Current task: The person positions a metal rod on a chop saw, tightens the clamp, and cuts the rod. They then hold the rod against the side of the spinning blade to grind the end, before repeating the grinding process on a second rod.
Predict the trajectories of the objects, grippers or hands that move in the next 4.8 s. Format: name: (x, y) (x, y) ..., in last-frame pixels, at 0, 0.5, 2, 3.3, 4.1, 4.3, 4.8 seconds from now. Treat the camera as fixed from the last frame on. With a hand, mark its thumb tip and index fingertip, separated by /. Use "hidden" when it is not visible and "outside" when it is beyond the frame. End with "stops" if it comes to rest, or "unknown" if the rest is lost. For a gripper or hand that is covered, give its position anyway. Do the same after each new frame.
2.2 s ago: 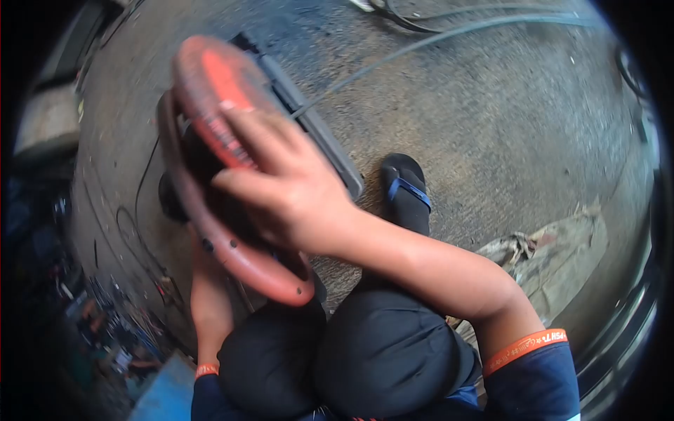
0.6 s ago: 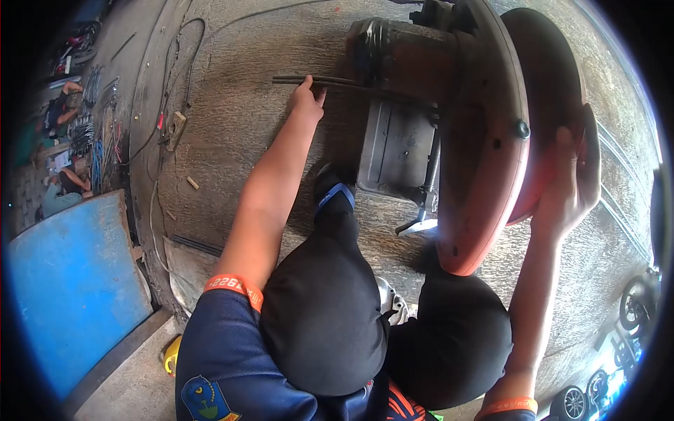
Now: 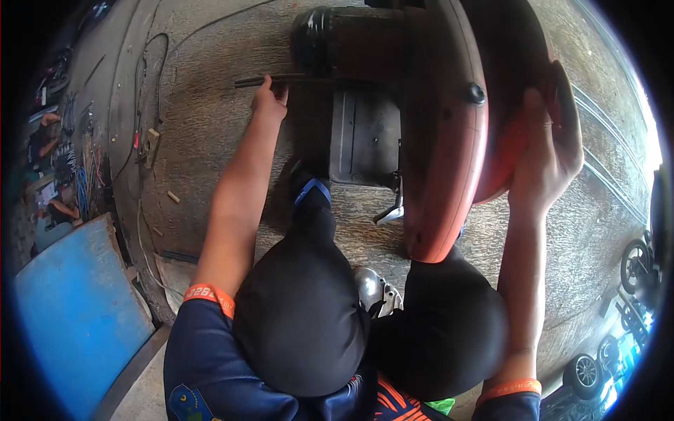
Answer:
red chop saw head with handle and blade guard: (463, 95) (458, 91) (455, 79) (446, 142) (475, 111) (509, 73) (508, 39)
short metal rod: (321, 81) (319, 80) (320, 80) (310, 79) (321, 78) (336, 80) (338, 83)
long metal rod: (321, 77) (319, 76) (319, 76) (310, 75) (322, 74) (337, 76) (338, 79)
right hand: (534, 93)/(555, 66) (533, 93)/(554, 69) (533, 93)/(555, 71) (509, 134)/(530, 111) (513, 93)/(546, 70) (557, 34)/(563, 1) (507, 15)/(481, 3)

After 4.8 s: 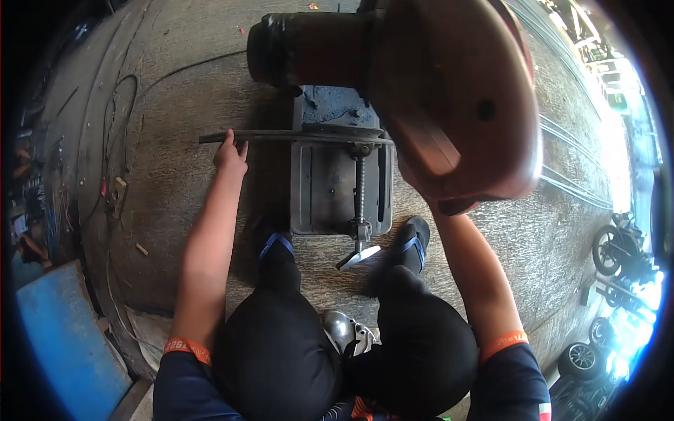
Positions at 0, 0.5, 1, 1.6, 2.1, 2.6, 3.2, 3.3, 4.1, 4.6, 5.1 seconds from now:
red chop saw head with handle and blade guard: (448, 95) (455, 102) (458, 108) (436, 89) (416, 90) (411, 154) (408, 169) (410, 166) (463, 161) (452, 158) (402, 164)
short metal rod: (295, 137) (295, 137) (294, 138) (293, 136) (299, 135) (288, 135) (214, 135) (206, 136) hidden hidden (226, 180)
long metal rod: (295, 133) (294, 129) (299, 128) (274, 133) (273, 135) (302, 139) (520, 194) (529, 193) (510, 241) stops
left hand: (230, 130)/(233, 135) (231, 129)/(232, 135) (231, 130)/(234, 136) (230, 130)/(236, 135) (230, 130)/(235, 134) (229, 130)/(233, 132) (228, 128)/(235, 131) (234, 125)/(241, 127) (173, 150)/(181, 152) (159, 157)/(167, 158) (174, 220)/(183, 214)
right hand: (447, 72)/(424, 63) (435, 41)/(410, 34) (500, 67)/(471, 47) (549, 33)/(517, 8) (464, 58)/(459, 22) (470, 126)/(480, 85) (446, 181)/(450, 155) (445, 187)/(452, 164) (437, 230)/(452, 204) (428, 228)/(449, 204) (427, 212)/(471, 189)

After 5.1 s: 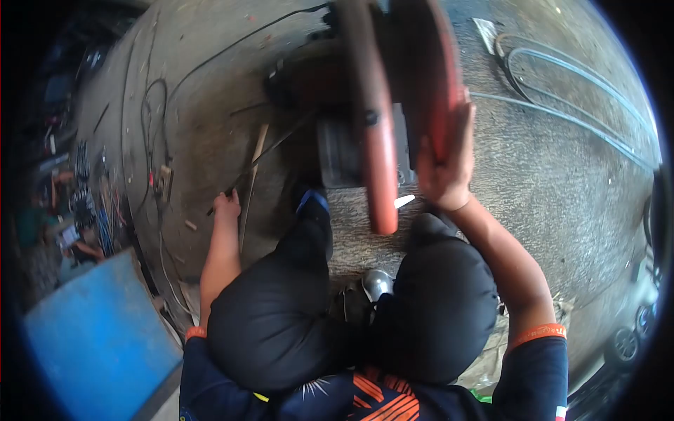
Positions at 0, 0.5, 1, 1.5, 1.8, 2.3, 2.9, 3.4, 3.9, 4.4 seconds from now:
red chop saw head with handle and blade guard: (390, 89) (373, 92) (387, 102) stops
short metal rod: (265, 153) (274, 161) (279, 183) stops
metal clamp screw with T-handle: (403, 201) (403, 201) (403, 201) (388, 204) (393, 198) (390, 204) (388, 201) (393, 197) stops
left hand: (217, 194)/(226, 187) (234, 198)/(242, 197) (267, 221)/(253, 200) (395, 216)/(394, 218) (411, 230)/(421, 236) (420, 229)/(403, 211) (400, 230)/(389, 209) (393, 211)/(398, 214) (412, 267)/(418, 259) (390, 201)/(397, 202)
right hand: (433, 139)/(468, 102) (433, 165)/(455, 91) (438, 170)/(471, 96) (417, 180)/(460, 113) (418, 177)/(467, 113) (422, 165)/(463, 108) (423, 172)/(470, 113) stops

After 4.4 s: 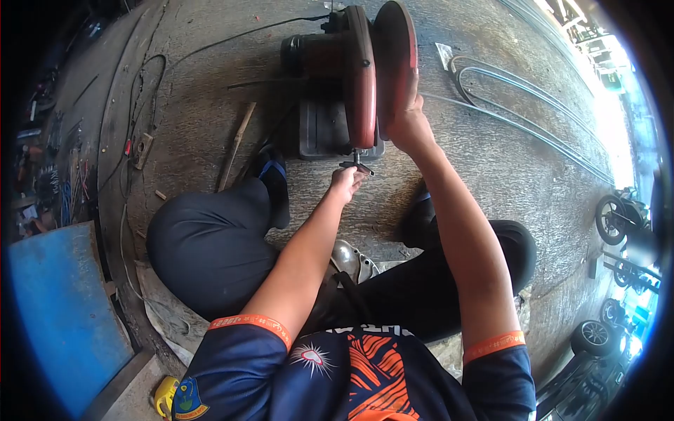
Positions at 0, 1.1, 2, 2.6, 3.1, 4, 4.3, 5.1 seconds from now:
left hand: (357, 168)/(362, 170) (369, 175)/(365, 171) (346, 169)/(356, 171) (342, 166)/(343, 163) (359, 169)/(362, 165) (355, 175)/(359, 171) (360, 158)/(368, 162) (358, 161)/(359, 159)

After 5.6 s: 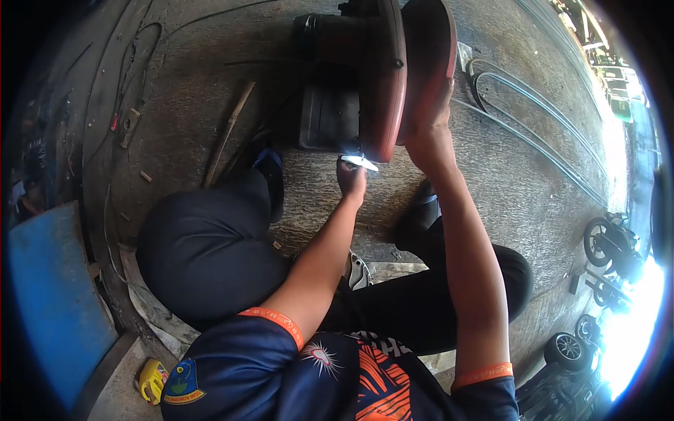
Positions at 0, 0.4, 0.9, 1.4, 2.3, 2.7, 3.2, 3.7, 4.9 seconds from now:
red chop saw head with handle and blade guard: (400, 68) (399, 69) (398, 73) (398, 74) (397, 68) (397, 68) (397, 68) (396, 62) (418, 43)
left hand: (361, 165)/(355, 161) (356, 153)/(368, 162) (356, 157)/(360, 160) (357, 156)/(361, 156) (352, 157)/(357, 159) (356, 159)/(361, 158) (329, 122)/(323, 117) (414, 81)/(387, 37) (409, 21)/(378, 4)
right hand: (406, 117)/(448, 81) (411, 116)/(453, 82) (412, 117)/(453, 83) (415, 117)/(456, 83) (381, 167)/(382, 171) (366, 165)/(369, 169) (373, 159)/(367, 170) (379, 158)/(368, 159) (385, 156)/(381, 157)

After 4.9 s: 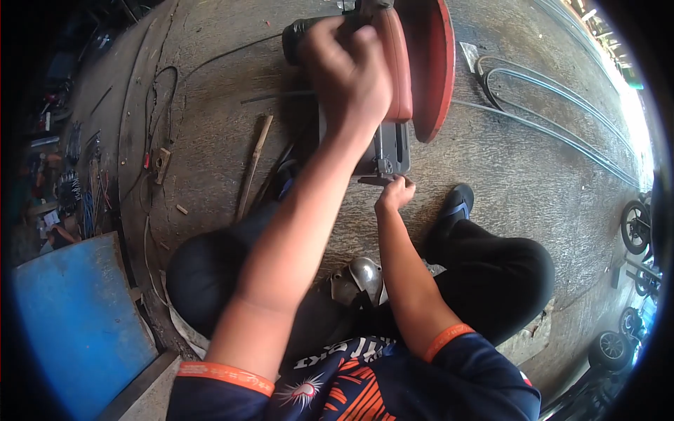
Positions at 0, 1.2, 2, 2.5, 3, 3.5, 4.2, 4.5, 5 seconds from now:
red chop saw head with handle and blade guard: (402, 58) (399, 66) (402, 50) (406, 39) (408, 38) (410, 36) (403, 47) (399, 55) (395, 63)
left hand: (374, 43)/(345, 32) (342, 129)/(355, 133) (418, 60)/(408, 63) (411, 14)/outside (409, 6)/outside outside (404, 31)/(381, 23) (410, 61)/(389, 59) (406, 90)/(394, 100)
right hand: (403, 174)/(400, 175) (423, 183)/(410, 183) (397, 176)/(382, 180) (396, 175)/(382, 177) (405, 176)/(393, 179) (447, 4)/outside (427, 25)/outside (429, 46)/(457, 17) (430, 71)/(457, 40)

